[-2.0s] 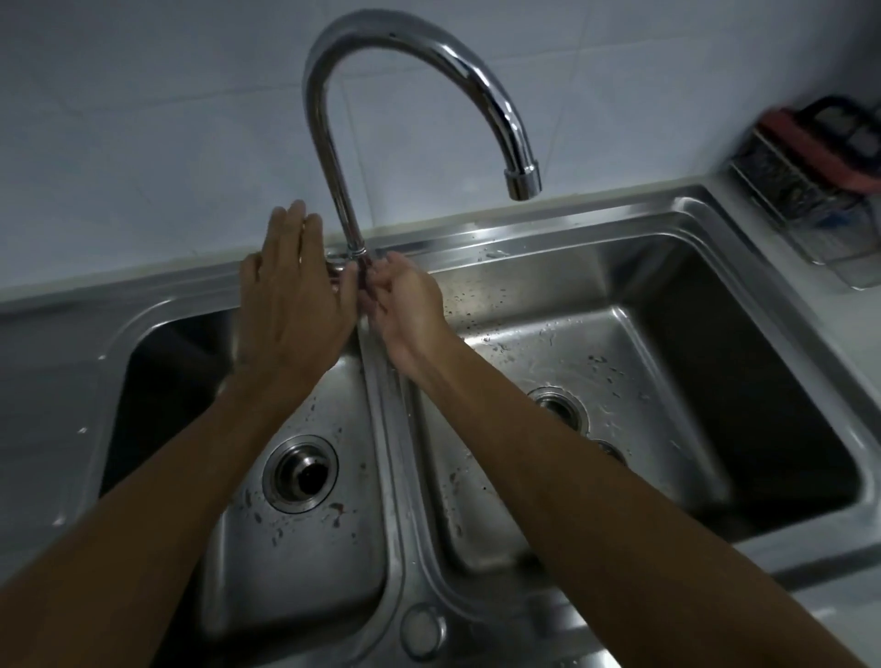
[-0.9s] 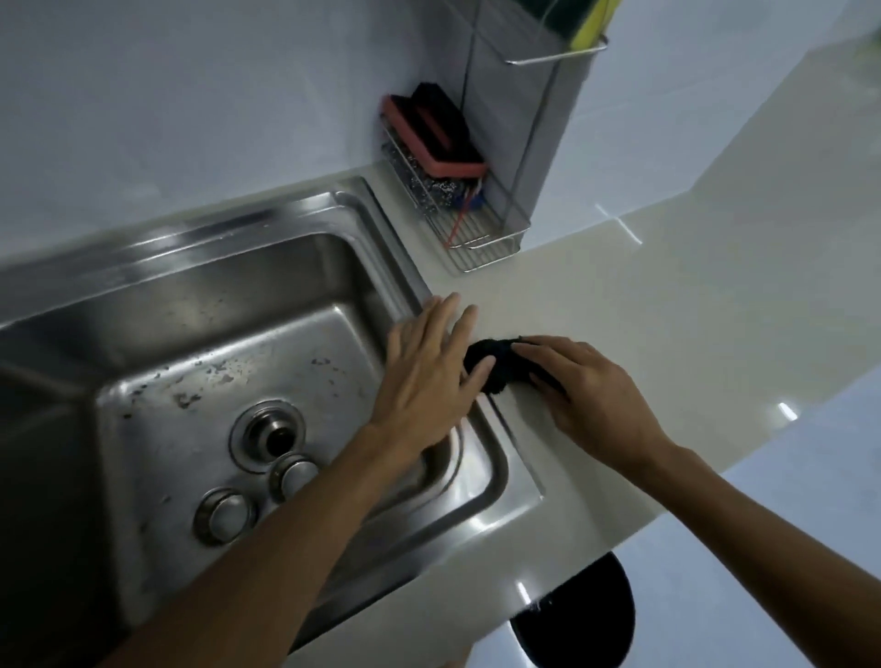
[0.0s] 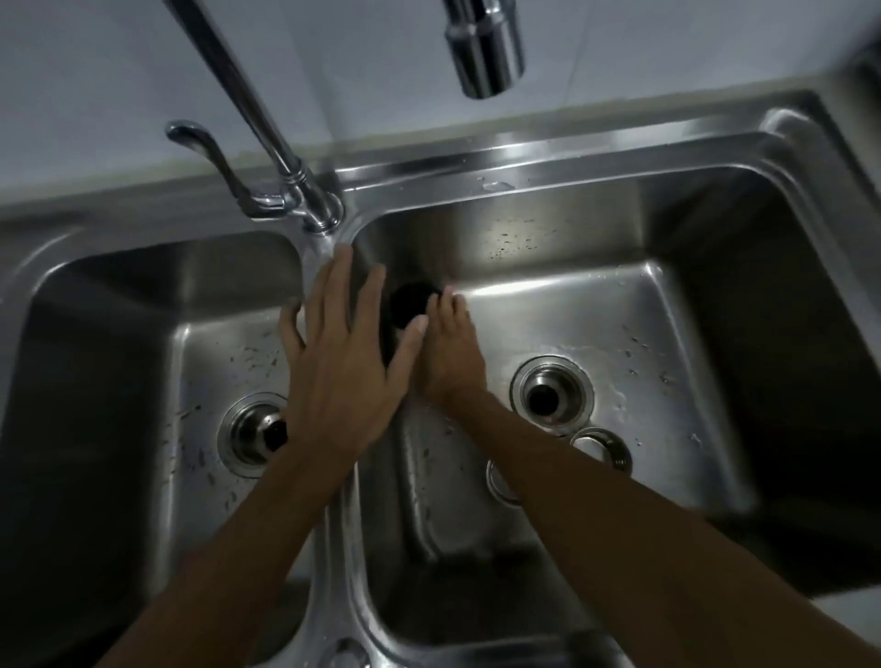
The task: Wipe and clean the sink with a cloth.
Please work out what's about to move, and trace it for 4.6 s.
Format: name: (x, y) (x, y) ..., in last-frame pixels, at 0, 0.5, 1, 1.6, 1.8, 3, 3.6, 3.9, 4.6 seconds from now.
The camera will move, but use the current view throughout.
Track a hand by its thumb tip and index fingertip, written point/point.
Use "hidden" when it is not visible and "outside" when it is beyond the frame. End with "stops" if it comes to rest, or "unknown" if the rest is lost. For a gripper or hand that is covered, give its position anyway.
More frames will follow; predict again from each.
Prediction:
black cloth: (410, 306) (418, 510) (405, 394) (632, 403) (654, 461) (585, 515) (582, 307) (429, 391) (563, 444)
left hand: (409, 316)/(368, 268) (411, 314)/(371, 271) (410, 315)/(365, 269) (415, 315)/(361, 268) (415, 316)/(362, 270) (412, 314)/(350, 257) (419, 318)/(362, 274) (419, 317)/(364, 273) (419, 322)/(368, 279)
right hand: (417, 339)/(435, 294) (443, 519)/(419, 474) (429, 396)/(416, 352) (693, 441)/(660, 384) (712, 475)/(659, 435) (642, 524)/(607, 498) (621, 300)/(615, 270) (459, 385)/(435, 360) (609, 425)/(582, 402)

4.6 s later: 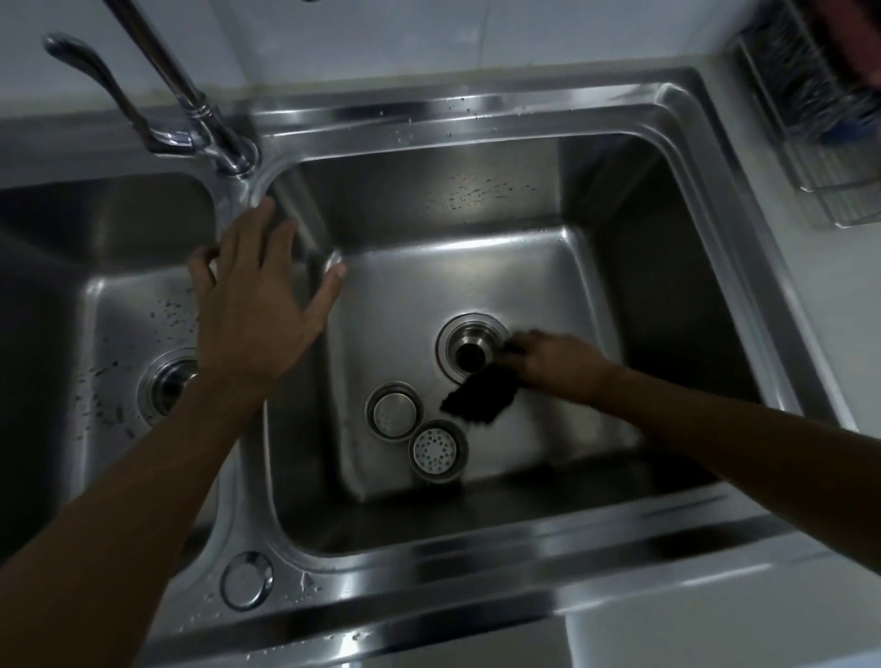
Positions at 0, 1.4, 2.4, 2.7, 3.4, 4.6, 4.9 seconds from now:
black cloth: (483, 393) (307, 504) (334, 419) (322, 471) (129, 538) (202, 291) (109, 316)
left hand: (332, 265)/(283, 223) (320, 376)/(281, 322) (310, 283)/(255, 229) (319, 343)/(255, 280) (68, 474)/(28, 409) outside outside
right hand: (523, 374)/(501, 355) (307, 489)/(315, 477) (329, 408)/(336, 370) (316, 457)/(320, 466) (145, 521)/(150, 513) (178, 321)/(207, 285) (119, 359)/(120, 314)

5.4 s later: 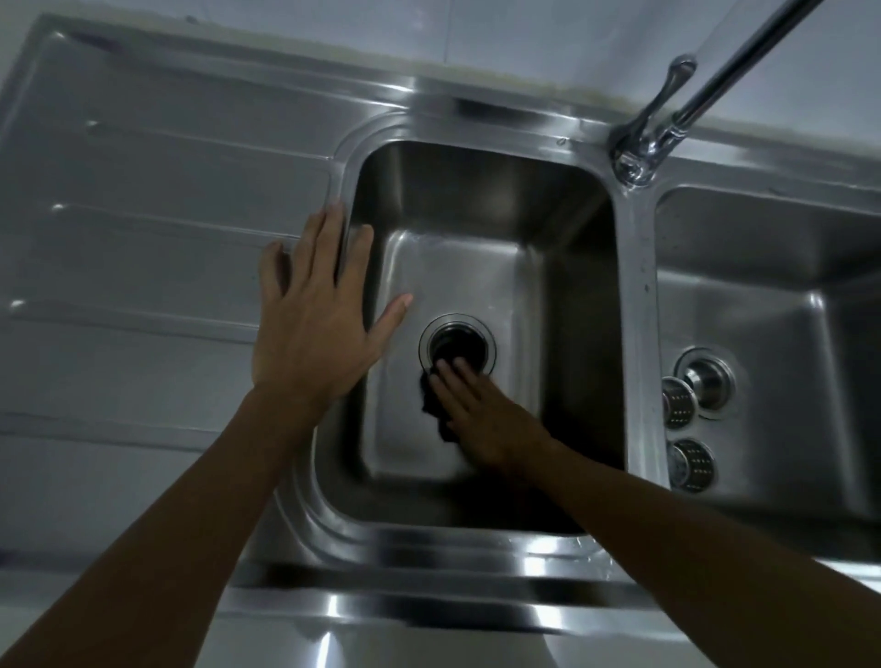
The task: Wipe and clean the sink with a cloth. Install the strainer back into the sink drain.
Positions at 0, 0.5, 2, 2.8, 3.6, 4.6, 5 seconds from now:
black cloth: (440, 401) (515, 284) (540, 360) (701, 575) outside outside hidden
left hand: (401, 290)/(355, 224) (403, 290)/(356, 224) (424, 357)/(377, 286) (651, 552)/(585, 479) outside (842, 455)/(814, 393) (697, 458)/(706, 413)
right hand: (450, 421)/(442, 375) (497, 310)/(517, 275) (506, 386)/(514, 357) (656, 593)/(617, 539) outside outside (727, 488)/(728, 441)

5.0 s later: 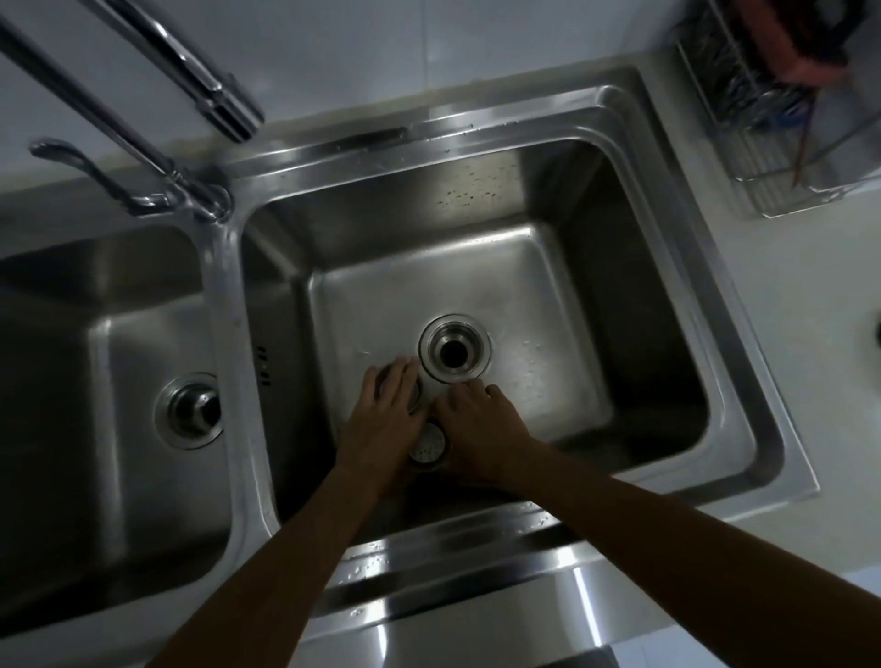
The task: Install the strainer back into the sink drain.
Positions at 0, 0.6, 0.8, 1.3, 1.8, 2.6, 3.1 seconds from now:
metal drain strainer: (396, 384) (403, 383) (406, 382) (411, 381) (401, 386) (104, 431) (183, 408)
metal drain strainer: (427, 442) (464, 362) (457, 350) (449, 354) hidden hidden (345, 374)
left hand: (414, 437)/(424, 388) (478, 383)/(456, 328) (473, 371)/(444, 316) (438, 395)/(402, 336) (411, 407)/(374, 358) (127, 466)/(71, 403) (192, 429)/(163, 377)
right hand: (435, 459)/(445, 409) (470, 392)/(476, 336) (459, 374)/(461, 321) (449, 384)/(431, 321) (408, 417)/(395, 353) (107, 481)/(87, 385) (192, 435)/(183, 373)

